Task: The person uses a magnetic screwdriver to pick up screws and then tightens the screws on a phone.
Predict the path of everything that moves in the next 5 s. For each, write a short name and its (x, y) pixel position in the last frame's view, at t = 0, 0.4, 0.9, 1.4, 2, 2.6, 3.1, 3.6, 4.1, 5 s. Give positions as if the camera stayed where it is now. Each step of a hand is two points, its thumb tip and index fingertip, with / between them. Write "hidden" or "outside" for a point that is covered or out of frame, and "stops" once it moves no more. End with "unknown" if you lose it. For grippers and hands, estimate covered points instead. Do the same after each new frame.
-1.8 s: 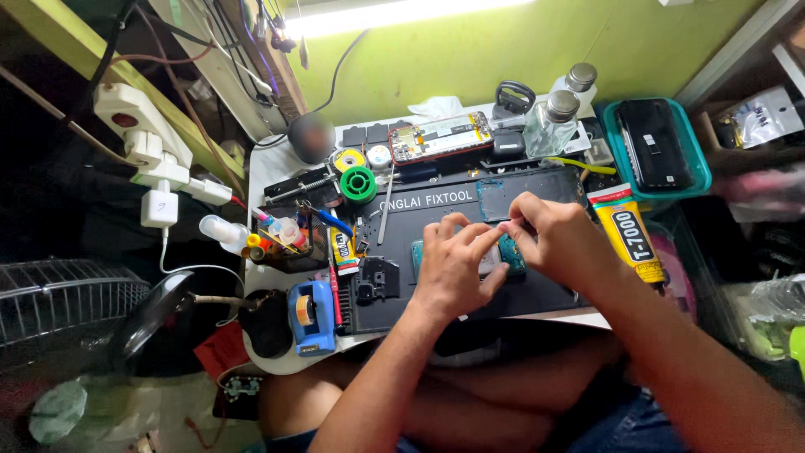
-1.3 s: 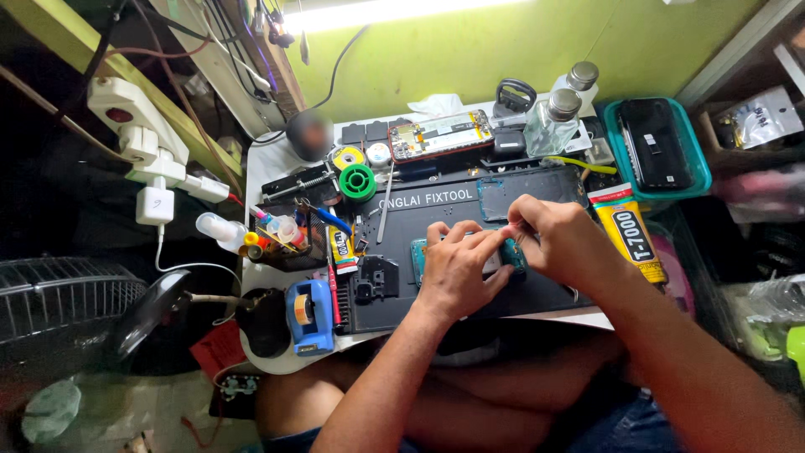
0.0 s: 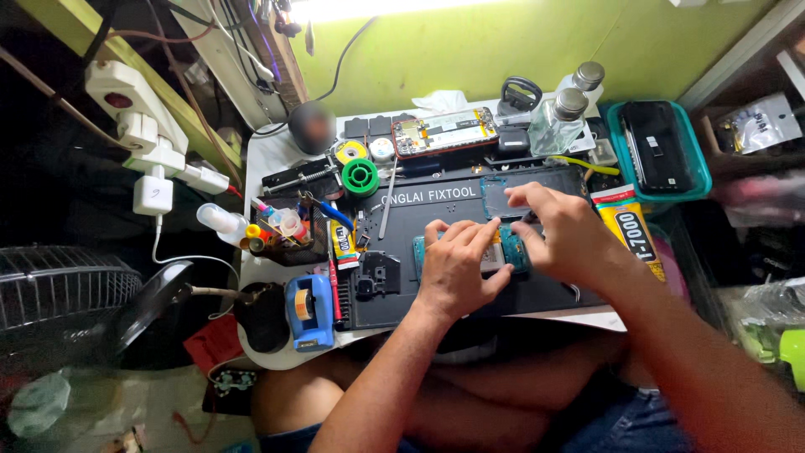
left hand: (510, 266)/(498, 220) (507, 265)/(502, 225) (506, 264)/(499, 226) (432, 223)/(440, 203) (444, 204)/(447, 202) (443, 195)/(443, 203) (435, 191)/(429, 204) (464, 225)/(470, 221) stops
right hand: (510, 221)/(510, 206) (507, 218)/(513, 211) (503, 220)/(497, 191) (506, 221)/(500, 183) (509, 217)/(507, 192) (509, 212)/(521, 201) (508, 216)/(521, 206) (515, 214)/(529, 211) (533, 207)/(548, 199) (523, 225)/(545, 222)

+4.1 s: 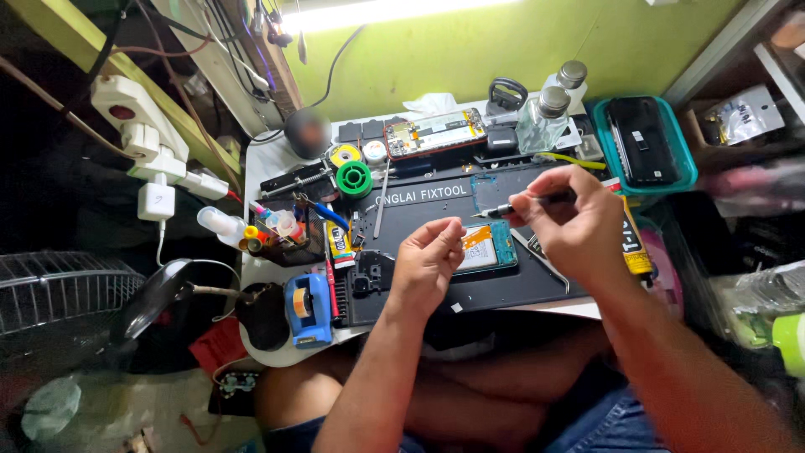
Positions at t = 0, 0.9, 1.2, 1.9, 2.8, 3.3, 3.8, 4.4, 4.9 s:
black and silver precision screwdriver: (522, 205) (520, 220) (523, 219) (526, 224) (528, 202) (519, 205) (509, 205) hidden hidden
opened teal phone with orange flex cable: (464, 250) (464, 250) (464, 250) (464, 250) (450, 250) stops
tiny screw: (460, 225) (467, 221) (473, 218) (478, 218) (499, 218) (494, 221) hidden hidden hidden
left hand: (455, 224)/(459, 220) (457, 223)/(463, 217) (461, 220)/(466, 215) (466, 221)/(475, 216) (466, 278)/(460, 219) (465, 279)/(457, 219) (466, 280)/(456, 220) (438, 215)/(436, 206) (436, 201)/(438, 206)
right hand: (516, 200)/(530, 192) (505, 218)/(526, 214) (508, 216)/(530, 215) (509, 222)/(530, 222) (517, 201)/(522, 190) (506, 204)/(510, 191) (494, 205)/(502, 197) (487, 201)/(499, 192) (487, 201)/(496, 188)

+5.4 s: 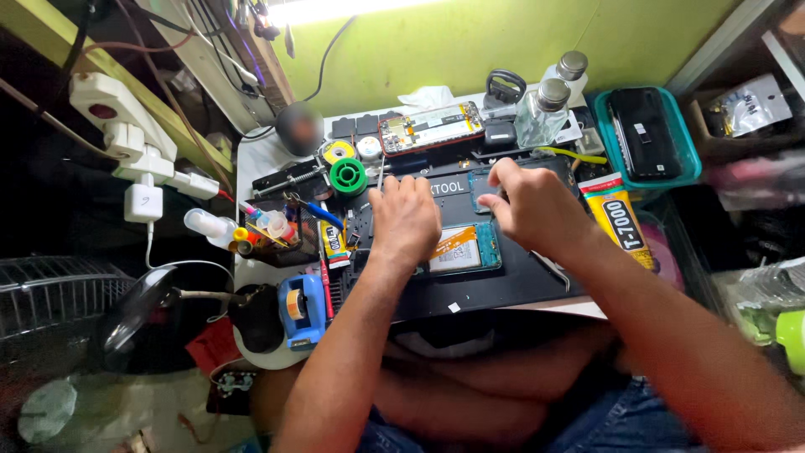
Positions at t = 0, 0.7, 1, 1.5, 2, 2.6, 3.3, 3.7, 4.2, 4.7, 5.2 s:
black and silver precision screwdriver: hidden hidden hidden (518, 199) (527, 277) (527, 283) (543, 257) (543, 251) (531, 248) (517, 243) (513, 241)
tiny screw: hidden (468, 231) (466, 238) (458, 243) (468, 270) (468, 272) (501, 263) (502, 260) hidden hidden hidden
left hand: (431, 205)/(422, 200) (469, 232)/(467, 229) (472, 245)/(465, 236) (456, 249)/(458, 237) (457, 270)/(463, 255) (458, 275)/(464, 261) (470, 277)/(445, 238) (453, 272)/(442, 243) (453, 274)/(444, 244) (431, 221)/(437, 211) (439, 207)/(439, 206)
right hand: (489, 201)/(494, 184) (485, 203)/(485, 175) (485, 202)/(486, 183) (505, 201)/(507, 180) (508, 273)/(535, 256) (509, 283)/(534, 263) (524, 254)/(538, 232) (523, 247)/(520, 223) (515, 251)/(512, 227) (503, 246)/(508, 231) (496, 245)/(501, 230)

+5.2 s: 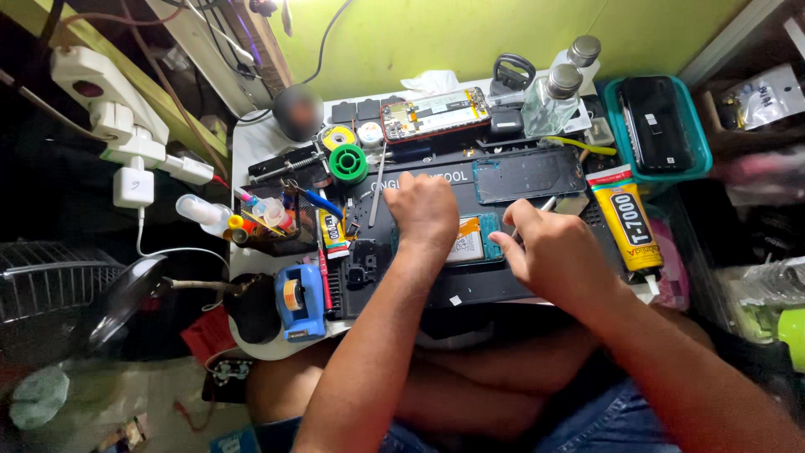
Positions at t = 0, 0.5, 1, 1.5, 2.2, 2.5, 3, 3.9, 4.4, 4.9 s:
black and silver precision screwdriver: (517, 233) (526, 235) (523, 234) (535, 236) (539, 240) (539, 240) (531, 240) (512, 238) (513, 244) (504, 236)
tiny screw: hidden hidden (460, 249) (470, 252) (476, 256) (479, 259) (501, 251) hidden hidden hidden
left hand: (440, 196)/(440, 195) (440, 204)/(434, 211) (459, 253)/(462, 247) (473, 258)/(468, 252) (475, 257)/(470, 252) (478, 263)/(473, 257) (464, 267)/(451, 223) (455, 265)/(448, 226) (442, 251)/(440, 219) (449, 196)/(445, 191)
right hand: (500, 237)/(506, 221) (508, 239)/(516, 225) (514, 239)/(515, 224) (518, 233)/(532, 220) (521, 240)/(534, 228) (523, 237)/(533, 226) (517, 240)/(516, 222) (502, 247)/(496, 229) (495, 250)/(488, 237) (486, 242)/(479, 218)

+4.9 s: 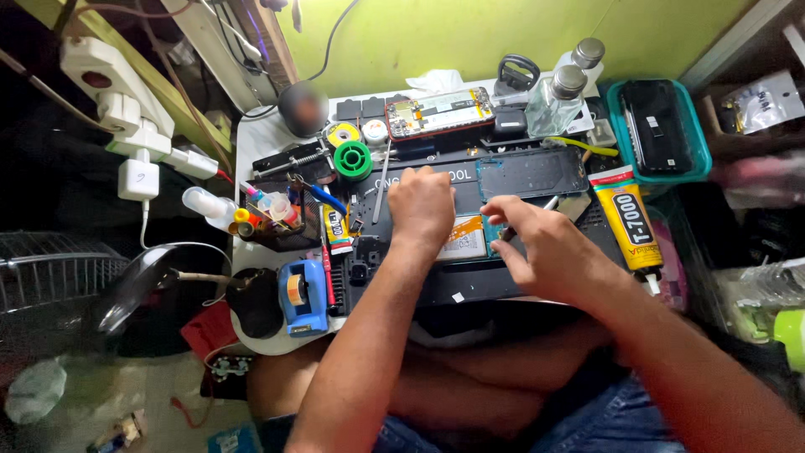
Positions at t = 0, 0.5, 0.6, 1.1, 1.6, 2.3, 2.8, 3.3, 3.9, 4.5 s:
black and silver precision screwdriver: (507, 233) (509, 232) (518, 235) (507, 238) (509, 237) (507, 237) (515, 242) (523, 221) (534, 217) (537, 215)
tiny screw: hidden hidden hidden (425, 222) (446, 239) (454, 237) (466, 237) (472, 239) (482, 239) (481, 234)
left hand: (451, 194)/(447, 190) (435, 174)/(427, 177) (412, 157)/(406, 170) (422, 221)/(430, 219) (447, 241)/(448, 240) (460, 239)/(454, 235) (464, 240)/(461, 239) (471, 241)/(466, 239) (482, 241)/(477, 242) (481, 239)/(475, 236)
right hand: (488, 239)/(482, 215) (496, 238)/(493, 217) (499, 236)/(503, 228) (492, 244)/(480, 218) (490, 240)/(485, 216) (489, 246)/(482, 212) (492, 243)/(506, 237) (510, 231)/(514, 215) (521, 209)/(530, 204) (526, 206)/(537, 200)

